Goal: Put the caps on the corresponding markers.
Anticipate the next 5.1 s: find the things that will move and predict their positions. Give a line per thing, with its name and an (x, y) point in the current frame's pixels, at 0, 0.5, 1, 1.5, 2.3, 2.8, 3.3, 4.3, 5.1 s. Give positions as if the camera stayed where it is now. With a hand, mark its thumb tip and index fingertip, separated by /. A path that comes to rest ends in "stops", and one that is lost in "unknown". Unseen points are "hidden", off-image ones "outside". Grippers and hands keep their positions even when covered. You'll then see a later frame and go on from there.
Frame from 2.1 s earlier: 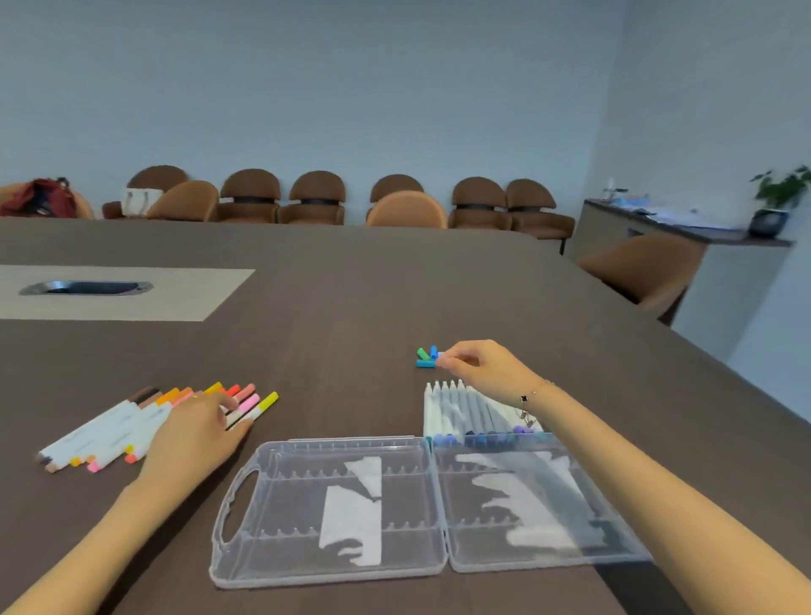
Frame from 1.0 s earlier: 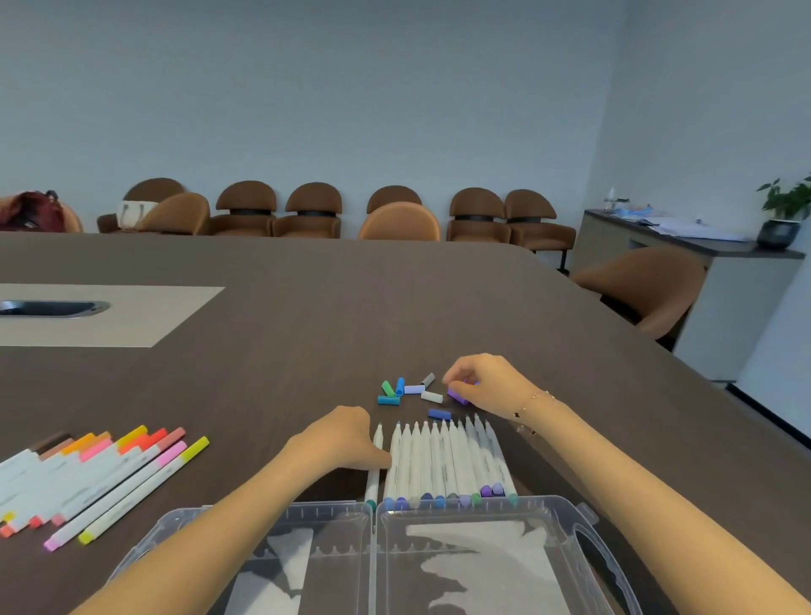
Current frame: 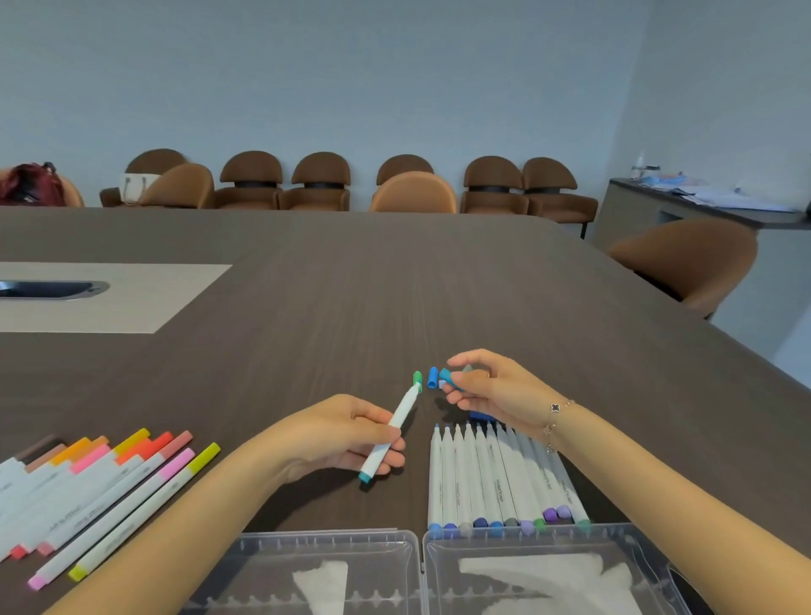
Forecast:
white marker with teal end: (390, 434) (397, 443) (400, 452) (381, 474) (381, 489) stops
teal cap: (449, 377) (433, 392) (424, 396) (396, 421) hidden hidden hidden hidden hidden
white marker with light blue end: (435, 479) (435, 479) (435, 479) (435, 479) (439, 466) (426, 432) (441, 446) (431, 484) (426, 519)
light blue cap: (518, 387) (518, 387) (518, 387) (518, 387) (514, 391) (495, 368) (471, 374) (435, 431) hidden
white marker with royal blue end: (449, 479) (449, 479) (449, 479) (449, 479) (449, 479) (449, 479) (449, 479) (449, 479) (450, 461)
left hand: (400, 436)/(405, 438) (406, 444)/(412, 443) (411, 445)/(417, 441) (409, 448)/(369, 462) (449, 441)/(423, 454) (433, 413)/(435, 432) (447, 435)/(450, 440) (438, 446)/(418, 459) (460, 439)/(440, 444)
right hand: (451, 375)/(440, 364) (436, 377)/(427, 376) (422, 375)/(412, 374) (502, 347)/(486, 349) (517, 385)/(514, 383) (499, 373)/(495, 371) (473, 355)/(462, 357) (483, 342)/(470, 334) (512, 375)/(499, 377)

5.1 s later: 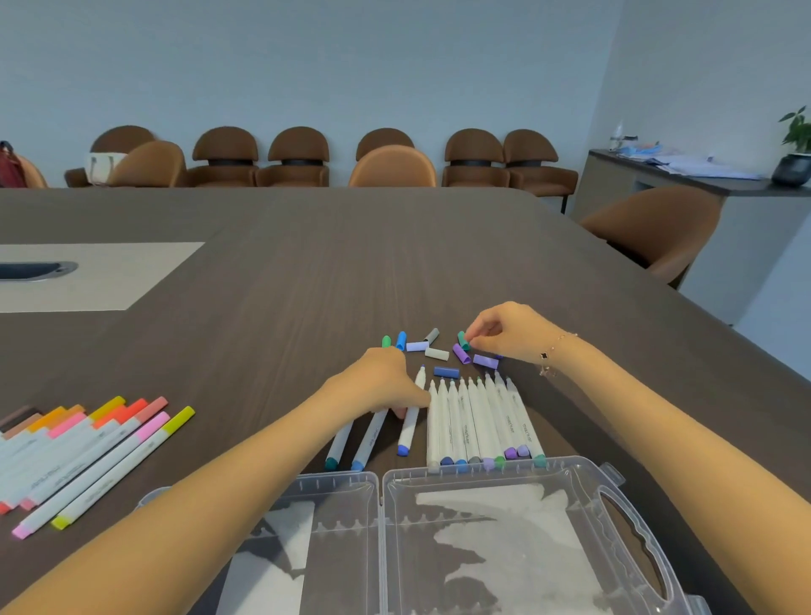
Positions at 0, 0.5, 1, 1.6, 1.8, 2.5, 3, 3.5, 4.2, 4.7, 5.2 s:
white marker with royal blue end: (412, 412) (410, 390) (420, 389) (410, 392) (405, 390) (401, 407) (394, 432) stops
royal blue cap: hidden (504, 349) (464, 322) (440, 328) (433, 341) (410, 368) (420, 374) stops
white marker with light gray end: (433, 426) (433, 426) (433, 426) (433, 426) (433, 426) (433, 426) (426, 425) (420, 380) (423, 377) (431, 389) (416, 407)
light gray cap: (437, 354) (437, 354) (437, 354) (437, 354) (437, 354) (437, 354) (437, 354) (453, 317) (447, 328) (439, 346) (426, 375)
left hand: (424, 394)/(404, 398) (423, 374)/(417, 390) (426, 388)/(433, 393) (420, 394)/(425, 396) (418, 387)/(422, 389) (423, 390)/(401, 404) (437, 409)/(418, 410) (423, 370)/(414, 389) (428, 376)/(434, 375) (438, 383)/(442, 385) (430, 394)/(402, 408)
right hand: (474, 335)/(463, 337) (500, 351)/(493, 347) (465, 311)/(452, 309) (444, 311)/(439, 320) (433, 320)/(431, 330) (465, 312)/(460, 314) (445, 339)/(437, 333) (453, 315)/(443, 301) (449, 311)/(441, 310) (437, 330)/(432, 333) (493, 298)/(481, 294)

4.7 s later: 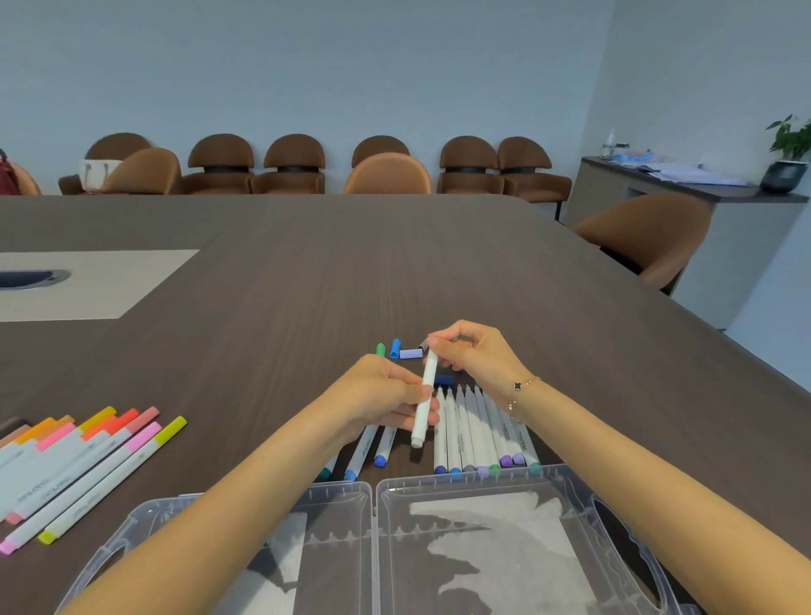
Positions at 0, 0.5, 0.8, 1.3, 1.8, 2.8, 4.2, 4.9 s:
white marker with light gray end: (424, 398) (409, 416) (398, 437) stops
light gray cap: (433, 354) (420, 383) (421, 381) hidden hidden hidden hidden hidden
white marker with navy end: (440, 434) (440, 434) (440, 434) (435, 437) (421, 386) (437, 386) (411, 433) (411, 433)
navy cap: (444, 379) (444, 379) (444, 379) (442, 370) (470, 320) (454, 338) hidden (429, 379)
white marker with bright blue end: (452, 432) (452, 432) (452, 432) (452, 432) (452, 432) (452, 432) (444, 439) (414, 385)
bright blue cap: (395, 349) (395, 349) (395, 349) (395, 349) (395, 349) (395, 349) (395, 349) (424, 330)
left hand: (432, 391)/(436, 393) (424, 402)/(396, 416) (432, 397)/(408, 398) (447, 406)/(433, 401) (429, 372)/(432, 389) (443, 383)/(447, 380) (463, 423)/(437, 412) (421, 372)/(414, 398)
right hand: (431, 337)/(427, 341) (487, 305)/(475, 301) (451, 346)/(441, 346) (434, 366)/(432, 368) (469, 314)/(457, 305) (455, 319)/(446, 326) (449, 336)/(438, 333) (426, 331)/(424, 330)

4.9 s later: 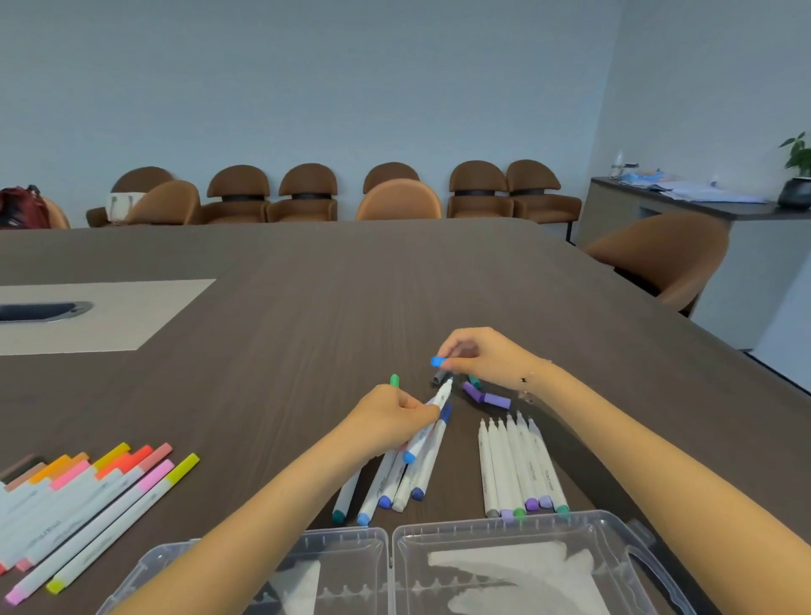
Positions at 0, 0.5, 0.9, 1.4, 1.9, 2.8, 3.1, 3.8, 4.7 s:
white marker with bright blue end: (430, 420) (456, 422) (451, 420) (447, 427) (461, 440) hidden hidden (461, 485) (461, 485)
bright blue cap: (438, 361) (495, 370) (488, 361) (483, 372) (483, 392) hidden hidden hidden hidden
white marker with dark gray end: (487, 468) (487, 468) (487, 468) (487, 468) (487, 468) (482, 476) (478, 463) (471, 412) (470, 420)
dark gray cap: (438, 378) (438, 378) (438, 378) (438, 378) (438, 378) (439, 376) (447, 378) (502, 346) (491, 375)
left hand: (436, 406)/(429, 434) (466, 409)/(464, 414) (461, 407)/(462, 412) (461, 412)/(461, 417) (468, 425)/(466, 426) (488, 445)/(467, 445) (490, 440)/(470, 442) (477, 405)/(479, 406) (477, 410)/(474, 403)
right hand: (440, 362)/(438, 361) (499, 356)/(494, 356) (494, 348)/(487, 347) (487, 359)/(481, 359) (485, 375)/(479, 380) (450, 375)/(437, 371) (447, 373)/(447, 374) (512, 341)/(509, 336) (496, 362)/(491, 366)

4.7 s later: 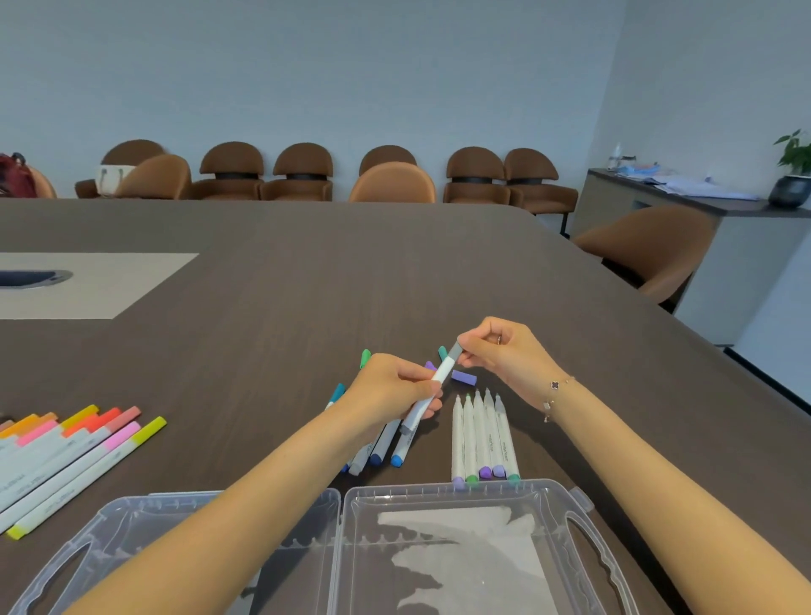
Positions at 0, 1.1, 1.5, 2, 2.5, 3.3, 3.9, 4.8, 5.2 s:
white marker with dark gray end: (430, 392) hidden hidden (412, 452) stops
dark gray cap: (456, 351) (439, 385) stops
white marker with lavender end: (457, 441) (459, 442) (451, 431) (441, 398) (446, 397) (447, 401) (449, 405) (454, 407) (454, 429)
lavender cap: (464, 378) (464, 378) (463, 376) (471, 345) (475, 339) (486, 340) (472, 351) (460, 365) (453, 390)
left hand: (438, 383)/(438, 378) (462, 428)/(442, 439) (458, 418)/(439, 425) (449, 395)/(447, 409) (453, 396)/(451, 406) (452, 401)/(450, 408) (454, 403)/(452, 412) (458, 395)/(448, 415) (474, 405)/(440, 432)
right hand: (461, 338)/(458, 343) (493, 334)/(483, 341) (457, 370)/(453, 366) (466, 338)/(453, 336) (479, 328)/(466, 329) (480, 326)/(463, 321) (468, 342)/(467, 344) (454, 339)/(440, 341) (492, 339)/(480, 336)

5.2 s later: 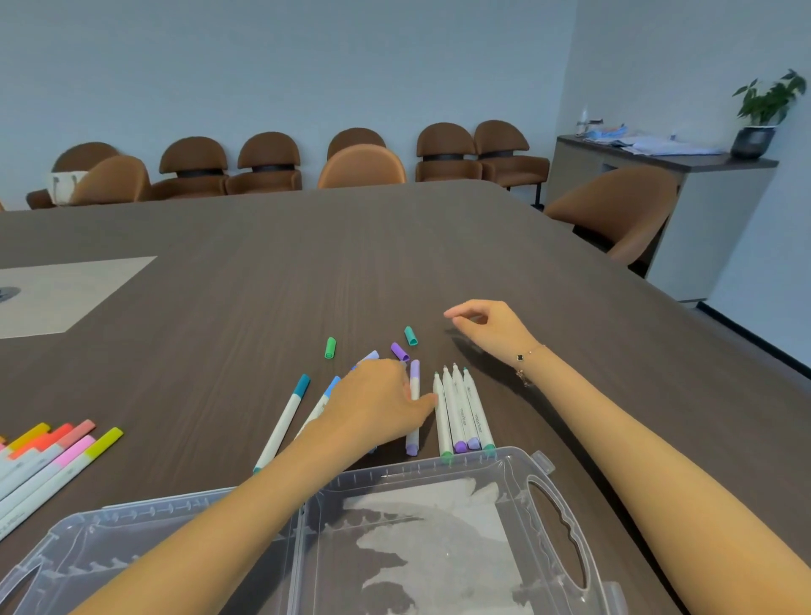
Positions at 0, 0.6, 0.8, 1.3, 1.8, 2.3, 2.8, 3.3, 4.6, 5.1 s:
white marker with lavender end: (413, 408) (413, 433) stops
white marker with green end: (442, 418) (444, 417) (441, 416) (382, 400) (426, 372) (435, 378) (434, 382) (431, 383) (445, 391) (429, 408)
green cap: (331, 347) (331, 347) (331, 347) (360, 340) (476, 299) (468, 318) (470, 314) (475, 326) (447, 340) (439, 367)
left hand: (437, 382)/(405, 412) (458, 401)/(423, 397) (450, 404)/(418, 401) (394, 386)/(364, 402) (434, 365)/(432, 372) (444, 372)/(445, 378) (442, 375)/(444, 383) (439, 378)/(440, 386) (457, 383)/(457, 388) (443, 382)/(407, 400)
right hand: (456, 314)/(444, 313) (411, 319)/(398, 318) (375, 327)/(359, 322) (361, 337)/(359, 336) (474, 293)/(462, 291) (472, 309)/(463, 316) (473, 309)/(465, 308) (474, 313)/(449, 324) (447, 319)/(436, 319) (503, 310)/(485, 310)

